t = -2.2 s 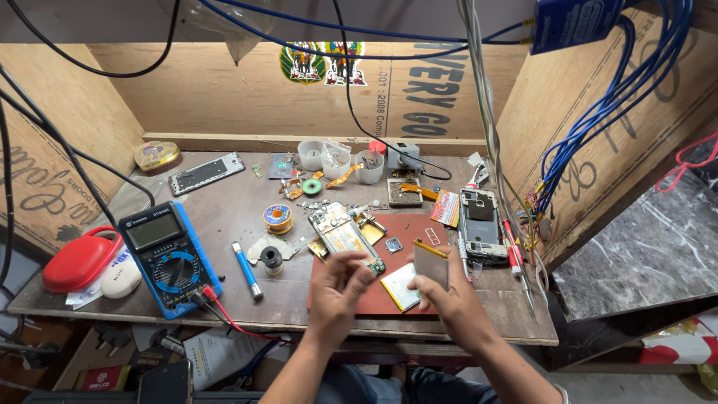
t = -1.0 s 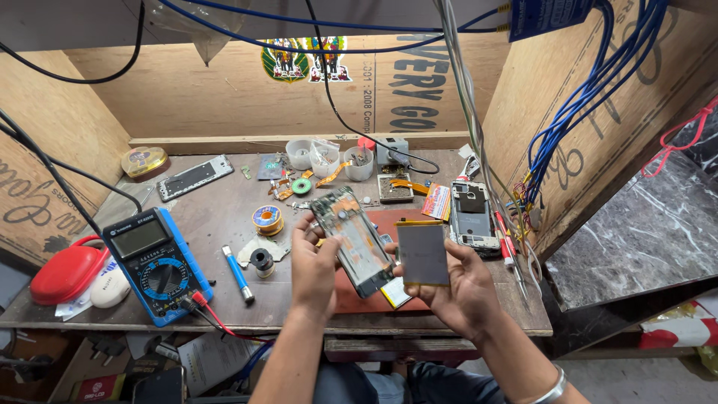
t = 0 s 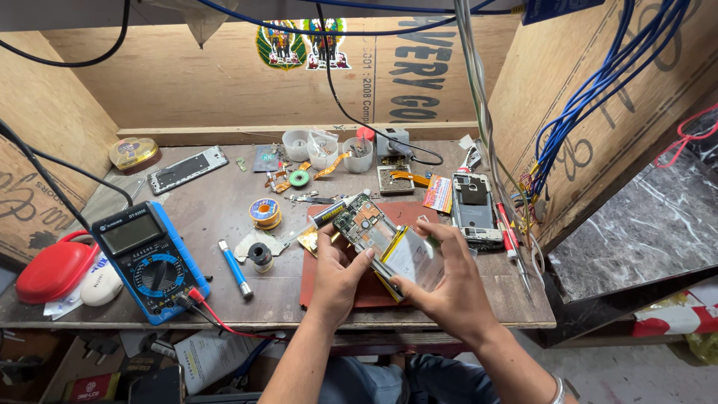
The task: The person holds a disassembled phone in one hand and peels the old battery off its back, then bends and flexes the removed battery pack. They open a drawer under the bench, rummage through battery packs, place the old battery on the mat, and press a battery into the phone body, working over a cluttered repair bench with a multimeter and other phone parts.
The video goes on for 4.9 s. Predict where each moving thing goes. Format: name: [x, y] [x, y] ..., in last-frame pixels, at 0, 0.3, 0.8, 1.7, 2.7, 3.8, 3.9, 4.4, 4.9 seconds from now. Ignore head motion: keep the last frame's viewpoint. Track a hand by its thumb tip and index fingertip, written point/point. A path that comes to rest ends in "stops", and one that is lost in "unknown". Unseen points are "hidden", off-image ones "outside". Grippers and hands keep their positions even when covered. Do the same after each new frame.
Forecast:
gray phone battery with yellow edge: [411, 259] [403, 262] [400, 255] [393, 255] [395, 261] [400, 263] stops
left hand: [371, 252]/[348, 220] [369, 252]/[348, 221] [369, 254]/[350, 220] [372, 254]/[355, 223] [371, 253]/[360, 225] [382, 258]/[367, 224] stops
right hand: [394, 280]/[419, 223] [381, 296]/[413, 228] [408, 251]/[407, 227] [404, 248]/[400, 230] [407, 251]/[411, 234] [402, 242]/[394, 233] [399, 245]/[395, 234] [402, 231]/[403, 224] [401, 236]/[404, 231]

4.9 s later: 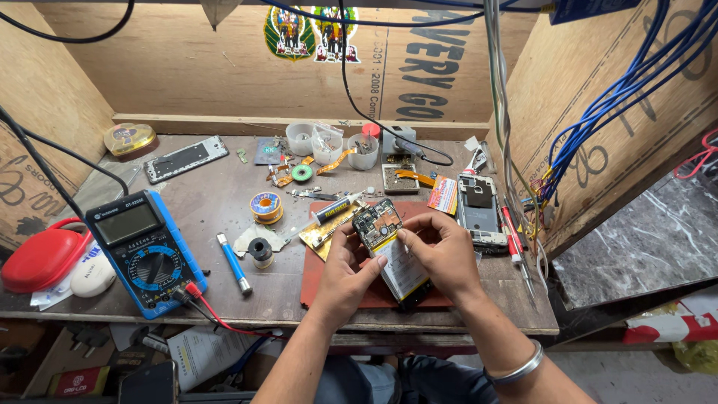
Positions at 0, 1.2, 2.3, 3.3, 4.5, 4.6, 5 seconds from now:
right hand: [402, 235]/[405, 230] [401, 231]/[397, 224] [400, 226]/[397, 225] [402, 218]/[390, 226] [396, 225]/[391, 227] [395, 223]/[390, 225] [409, 232]/[420, 203]

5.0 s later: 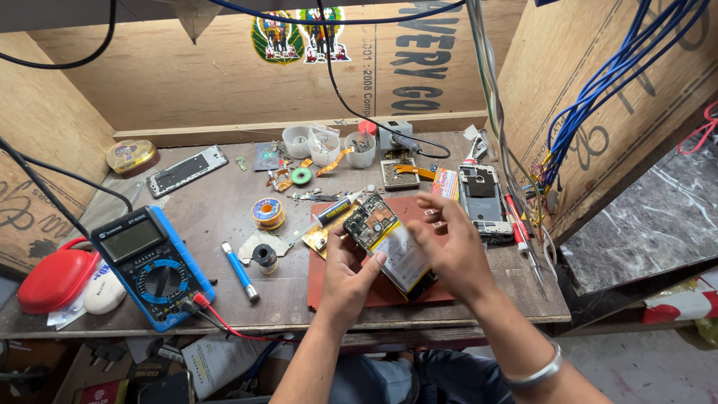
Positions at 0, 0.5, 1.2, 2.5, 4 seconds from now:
left hand: [384, 255]/[363, 223] [388, 261]/[364, 222] [377, 262]/[361, 213] [376, 255]/[358, 210] [401, 268]/[372, 212]
right hand: [412, 227]/[421, 197] [390, 278]/[395, 222] [387, 280]/[393, 218] [383, 273]/[373, 222] [398, 252]/[389, 238]

